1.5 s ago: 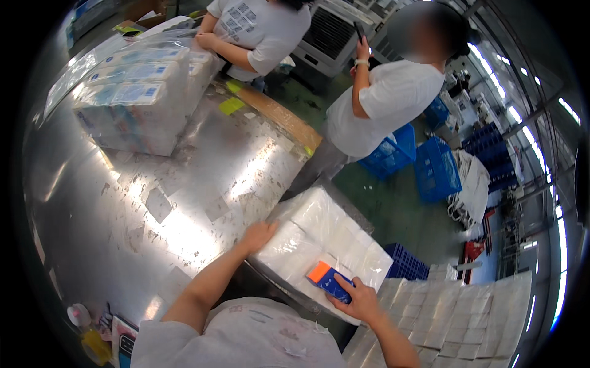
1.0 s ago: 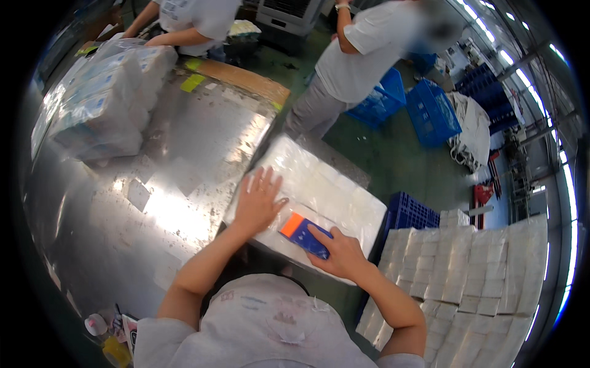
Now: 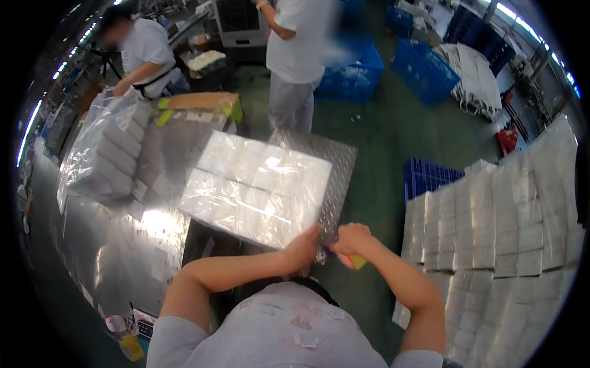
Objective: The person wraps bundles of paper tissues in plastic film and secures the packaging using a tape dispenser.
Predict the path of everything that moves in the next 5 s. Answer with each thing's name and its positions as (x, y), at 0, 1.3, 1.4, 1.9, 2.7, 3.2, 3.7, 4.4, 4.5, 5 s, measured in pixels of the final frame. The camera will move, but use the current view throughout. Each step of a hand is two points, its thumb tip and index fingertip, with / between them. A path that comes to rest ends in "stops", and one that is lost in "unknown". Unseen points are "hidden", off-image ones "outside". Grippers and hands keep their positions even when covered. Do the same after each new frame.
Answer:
blue and orange tape dispenser: (348, 257) (141, 278) (138, 296) (135, 303) stops
plastic-wrapped tissue bundle: (258, 190) (231, 196) (237, 195) (242, 194) (258, 194) (260, 216) (284, 226) (286, 242) (298, 244) (358, 199)
left hand: (308, 255)/(310, 242) (148, 284)/(140, 283) (147, 298)/(142, 302) (140, 270)/(134, 268) (202, 196)/(199, 198) (214, 265)/(220, 268) (244, 266)/(251, 262) (223, 259)/(231, 258) (228, 259)/(235, 259) (292, 213)/(297, 216)
right hand: (336, 247)/(345, 239) (246, 232)/(251, 208) (247, 226)/(253, 204) (249, 222)/(256, 202) (305, 242)/(323, 223) (302, 172)/(306, 150) (292, 158)/(299, 156) (341, 174)/(335, 179) (357, 179)/(351, 184) (412, 140)/(409, 144)

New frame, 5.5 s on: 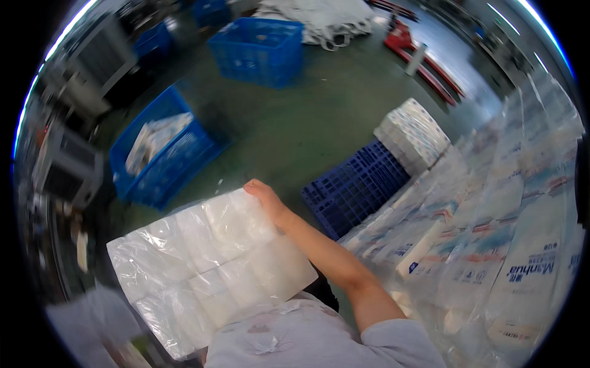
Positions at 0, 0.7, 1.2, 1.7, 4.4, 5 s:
plastic-wrapped tissue bundle: (210, 267) (293, 87) (367, 77) (417, 90) hidden hidden
left hand: (198, 281)/(205, 281) (229, 100)/(233, 105) (322, 48)/(317, 55) (388, 50)/(384, 54) (318, 299)/(320, 294) (362, 362)/(365, 360)
right hand: (246, 188)/(244, 193) (363, 79)/(357, 78) (407, 112)/(401, 109) (450, 133)/(442, 134) (248, 281)/(246, 281) (286, 356)/(284, 353)

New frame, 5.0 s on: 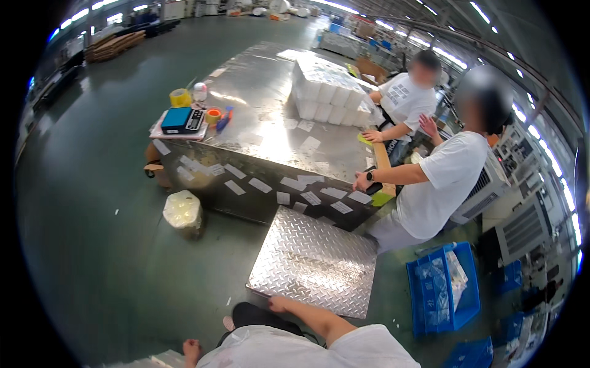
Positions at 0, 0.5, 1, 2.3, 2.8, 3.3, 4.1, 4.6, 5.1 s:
left hand: (195, 339)/(194, 340) (200, 240)/(198, 240) (222, 138)/(218, 129) (252, 137)/(250, 126) stops
right hand: (272, 308)/(272, 306) (279, 290)/(281, 290) (264, 218)/(266, 217) (294, 173)/(304, 166) (292, 172)/(304, 166) unknown

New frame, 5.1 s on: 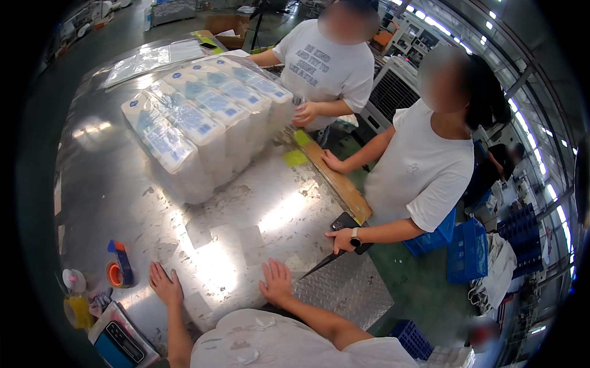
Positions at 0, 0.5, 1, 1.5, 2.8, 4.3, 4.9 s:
plastic-wrapped tissue bundle: (207, 124) (207, 124) (207, 124) (207, 124) (175, 204) stops

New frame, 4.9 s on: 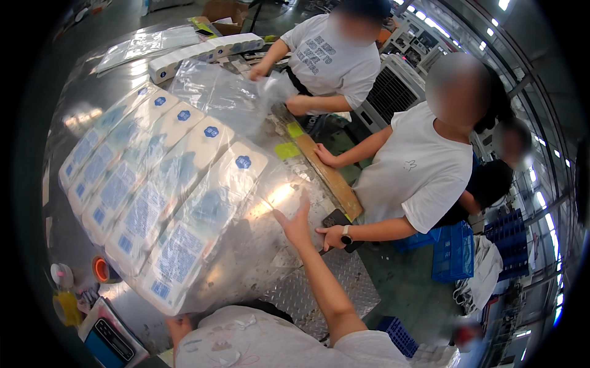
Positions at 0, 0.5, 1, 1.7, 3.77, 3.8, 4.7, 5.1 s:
plastic-wrapped tissue bundle: (166, 198) (164, 196) (168, 214) (271, 350) (315, 315) (318, 318) (325, 312) (323, 315)
left hand: (182, 313)/(174, 302) (185, 315)/(178, 303) (152, 324)/(147, 321) outside (283, 277)/(284, 256) (287, 282)/(287, 257) (279, 259)/(279, 254) (274, 243)/(276, 241)
right hand: (277, 210)/(300, 192) (259, 209)/(257, 210) (277, 260)/(277, 266) outside (402, 355)/(401, 359) (401, 354)/(400, 358) (415, 348)/(415, 354) (404, 363)/(401, 364)

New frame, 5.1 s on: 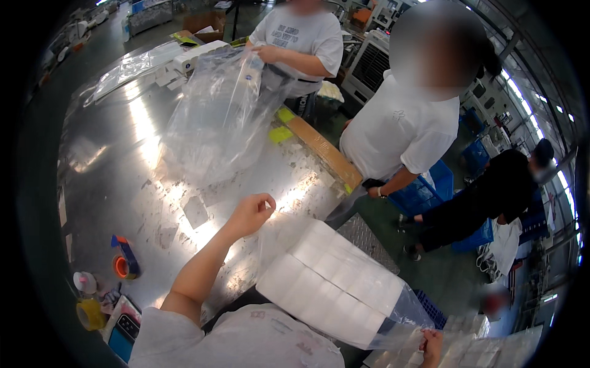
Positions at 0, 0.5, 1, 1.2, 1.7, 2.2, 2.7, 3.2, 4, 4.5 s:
left hand: (270, 211)/(272, 209) (306, 308)/(317, 289) (315, 269)/(304, 260) (319, 261)/(307, 253) (322, 250)/(308, 245) (324, 249)/(323, 240) (325, 246)/(327, 237) (316, 280)/(318, 271) (321, 277)/(318, 271) (305, 260)/(296, 237)
right hand: (426, 331)/(423, 332) (429, 329)/(427, 324) (411, 332)/(424, 330) (338, 332)/(355, 318) (380, 310)/(389, 305) (339, 307)/(353, 290) (342, 291)/(345, 277) (336, 295)/(337, 276) (332, 299)/(329, 281) (361, 298)/(368, 290)

